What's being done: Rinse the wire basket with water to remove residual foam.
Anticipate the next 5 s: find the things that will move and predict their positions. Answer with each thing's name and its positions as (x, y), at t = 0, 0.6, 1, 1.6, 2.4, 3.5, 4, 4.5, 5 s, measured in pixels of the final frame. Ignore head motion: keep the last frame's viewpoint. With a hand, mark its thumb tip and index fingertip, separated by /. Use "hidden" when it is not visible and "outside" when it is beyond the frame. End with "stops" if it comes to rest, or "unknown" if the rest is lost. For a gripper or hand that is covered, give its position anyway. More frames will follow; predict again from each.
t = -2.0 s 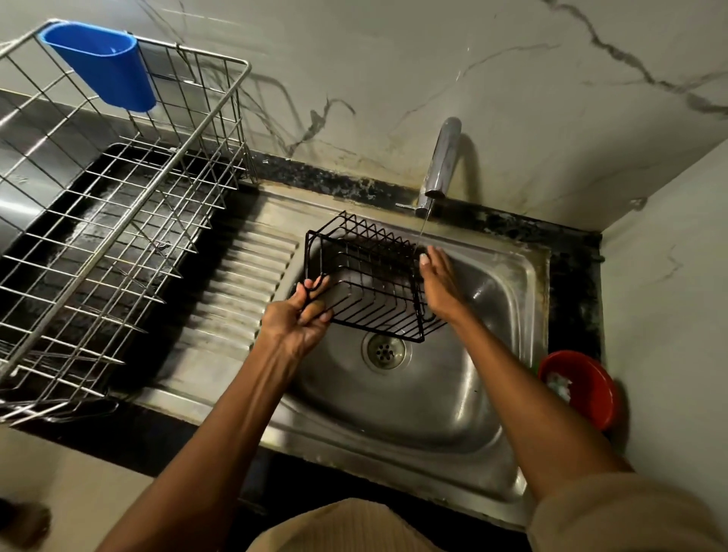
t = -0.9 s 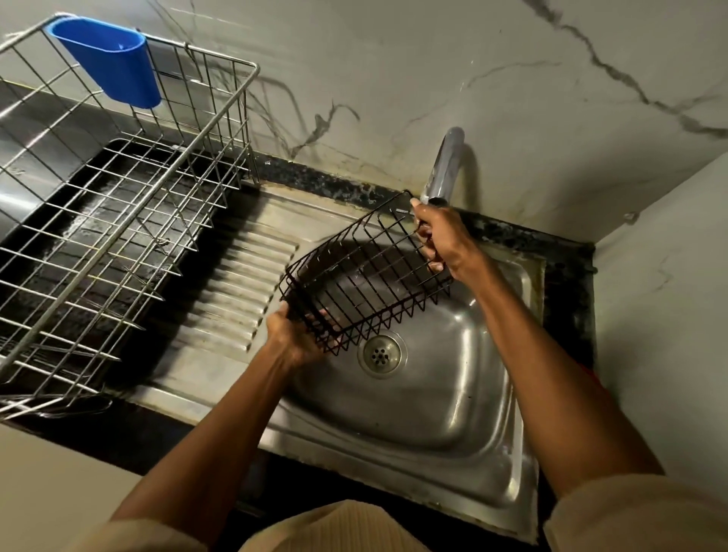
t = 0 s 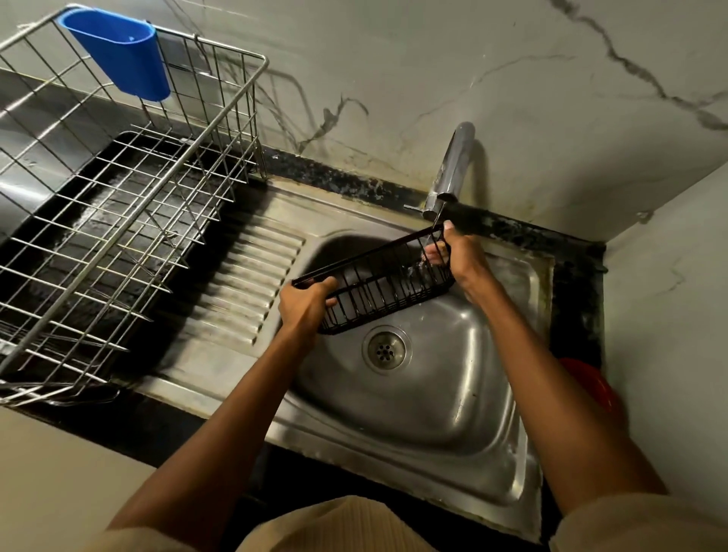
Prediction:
black wire basket: (375, 280) (382, 292) (380, 290) (396, 311) (402, 316) (415, 319) (395, 292) (395, 300) (419, 311)
left hand: (340, 281)/(331, 288) (360, 290)/(313, 274) (327, 314)/(333, 311) (342, 301)/(346, 301) (365, 292)/(344, 265) (355, 314)/(355, 277) (331, 326)/(326, 283) (333, 274)/(343, 268) (356, 275)/(371, 298)
right hand: (445, 221)/(428, 243) (452, 250)/(440, 258) (439, 270)/(433, 267) (409, 255)/(396, 247) (400, 232)/(390, 222) (373, 249)/(363, 247) (404, 255)/(406, 254) (391, 246)/(369, 236) (413, 249)/(390, 240)

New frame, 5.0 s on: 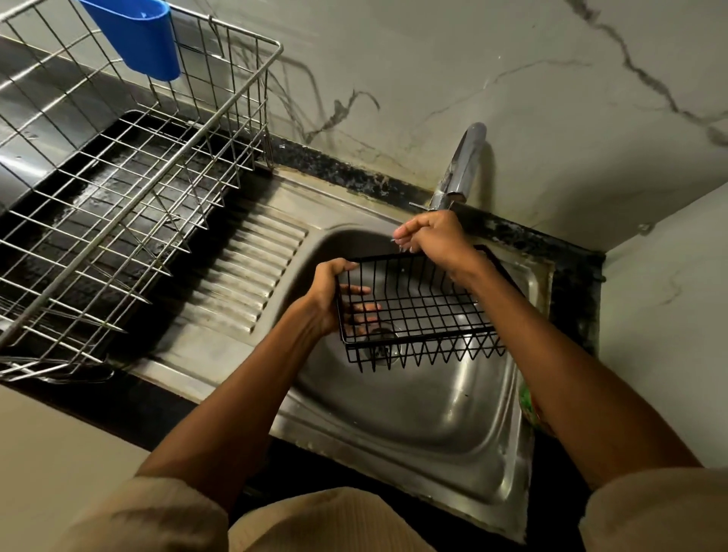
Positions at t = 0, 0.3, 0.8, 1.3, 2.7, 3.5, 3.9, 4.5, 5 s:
black wire basket: (419, 310) (450, 308) (425, 293) (414, 295) (411, 320) (391, 302) (373, 266) (362, 272) (383, 281)
left hand: (358, 270)/(371, 293) (387, 247)/(402, 274) (363, 225)/(370, 271) (358, 230)/(366, 269) (404, 311)/(390, 286) (361, 295)/(350, 291) (355, 282)/(350, 275) (336, 293)/(336, 293) (325, 327)/(294, 299)
right hand: (417, 247)/(395, 236) (409, 261)/(389, 271) (425, 266)/(425, 273) (412, 249)/(395, 250) (398, 234)/(369, 235) (398, 238)/(393, 225) (416, 256)/(410, 252) (431, 279)/(426, 278) (450, 244)/(433, 237)

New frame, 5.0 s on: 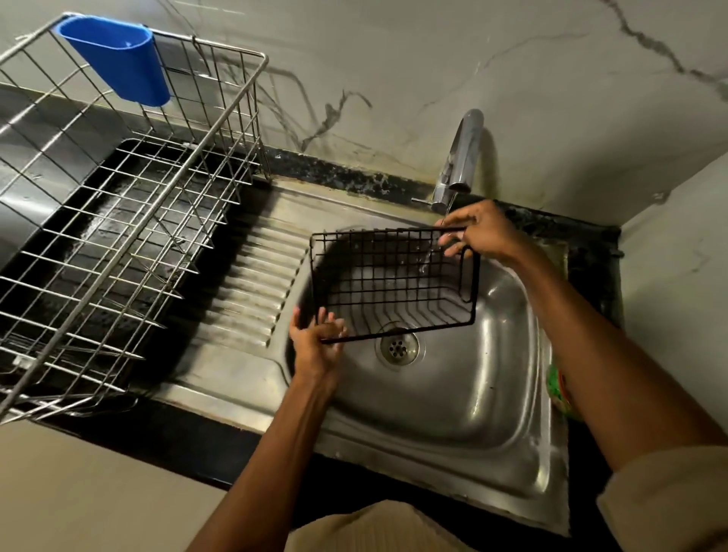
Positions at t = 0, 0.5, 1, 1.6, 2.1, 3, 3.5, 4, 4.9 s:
black wire basket: (394, 281) (412, 301) (420, 294) (428, 283) (427, 273) (428, 264) (407, 280) (401, 291) (423, 297)
left hand: (340, 333)/(306, 308) (343, 317)/(340, 302) (360, 330)/(364, 322) (358, 317)/(368, 304) (356, 303)/(371, 287) (354, 296)/(360, 267) (348, 317)/(341, 273) (384, 369)/(365, 331) (368, 290)/(387, 305)
right hand: (458, 236)/(440, 231) (446, 233)/(427, 229) (425, 288)/(423, 264) (418, 277)/(414, 262) (401, 309)/(384, 300) (387, 311)/(422, 281) (469, 251)/(433, 241) (457, 227)/(416, 235) (474, 245)/(470, 256)

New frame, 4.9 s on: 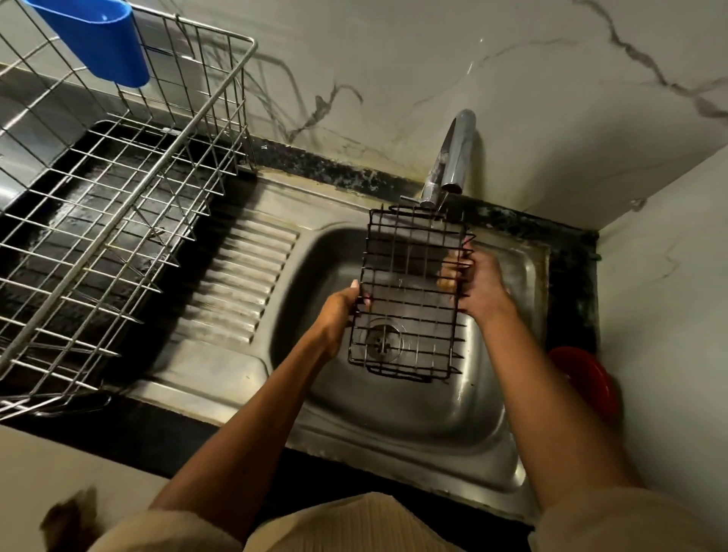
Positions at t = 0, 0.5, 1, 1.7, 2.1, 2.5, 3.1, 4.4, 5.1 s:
black wire basket: (409, 295) (407, 272) (392, 282) (401, 285) (398, 288) (425, 299) (414, 295) (366, 286) (417, 291)
left hand: (355, 287)/(374, 303) (365, 260)/(381, 275) (353, 270)/(370, 288) (388, 264)/(390, 285) (429, 273)/(426, 294) (405, 222)/(413, 231) (398, 213)/(396, 209) (345, 231)/(316, 232) (364, 228)/(377, 254)
right hand: (461, 245)/(458, 256) (444, 207)/(453, 214) (386, 211)/(428, 195) (437, 215)/(427, 205) (406, 216)/(432, 212) (440, 234)/(441, 205) (459, 251)/(449, 227) (430, 228)/(408, 223) (422, 236)/(404, 234)

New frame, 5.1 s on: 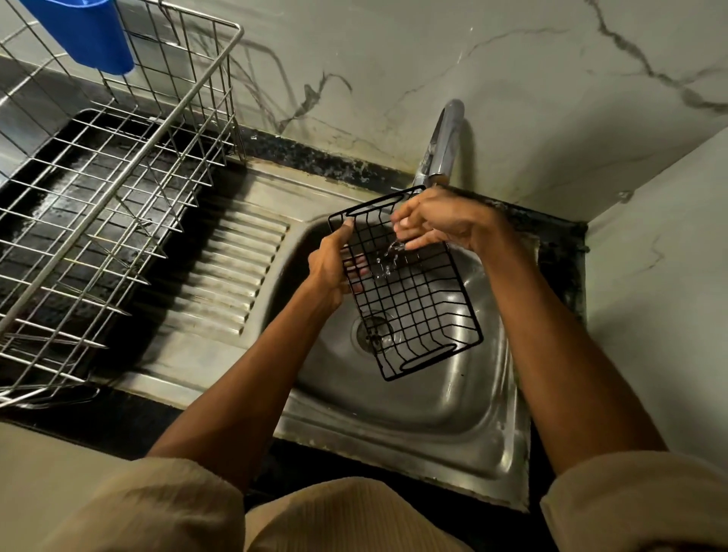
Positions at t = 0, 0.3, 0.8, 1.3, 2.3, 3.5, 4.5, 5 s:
black wire basket: (406, 282) (419, 288) (386, 279) (399, 276) (402, 241) (386, 282) (389, 264) (392, 265)
left hand: (353, 220)/(367, 245) (367, 219)/(385, 245) (394, 224)/(360, 229) (371, 236)/(349, 232) (327, 259)/(331, 261) (389, 239)/(401, 254) (403, 252)/(418, 265) (359, 267)/(351, 248)
right hand: (411, 227)/(393, 226) (409, 233)/(389, 230) (406, 194)/(391, 216) (415, 198)/(404, 213) (469, 233)/(458, 238) (427, 236)/(407, 236) (390, 204)/(409, 209) (448, 228)/(436, 231)

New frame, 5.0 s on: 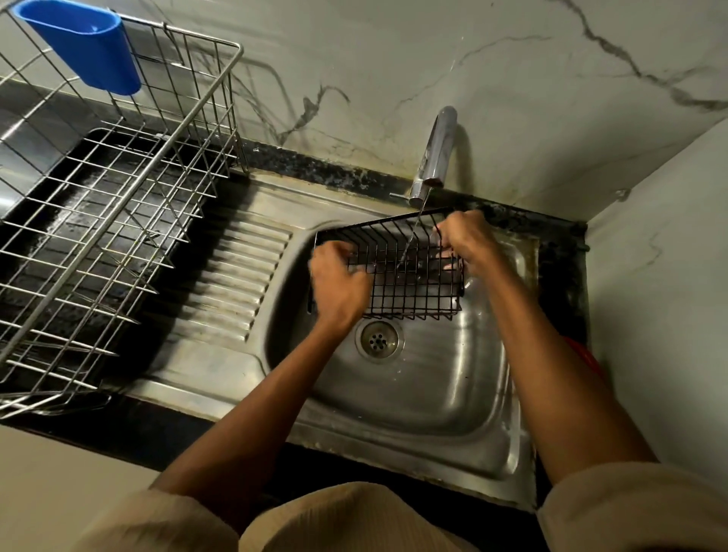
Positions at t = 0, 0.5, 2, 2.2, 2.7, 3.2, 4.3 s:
black wire basket: (392, 269) (396, 267) (378, 265) (382, 263) (398, 266) (398, 267) (384, 268)
left hand: (359, 272)/(352, 253) (332, 269)/(337, 265) (398, 285)/(362, 241) (398, 290)/(370, 237) (399, 289)/(396, 226) (401, 277)/(392, 213) (360, 230)/(379, 238)
right hand: (446, 230)/(435, 234) (459, 271)/(444, 263) (420, 219)/(404, 218) (419, 228)/(408, 230) (413, 241)/(401, 221) (394, 290)/(401, 235) (422, 218)/(412, 216)

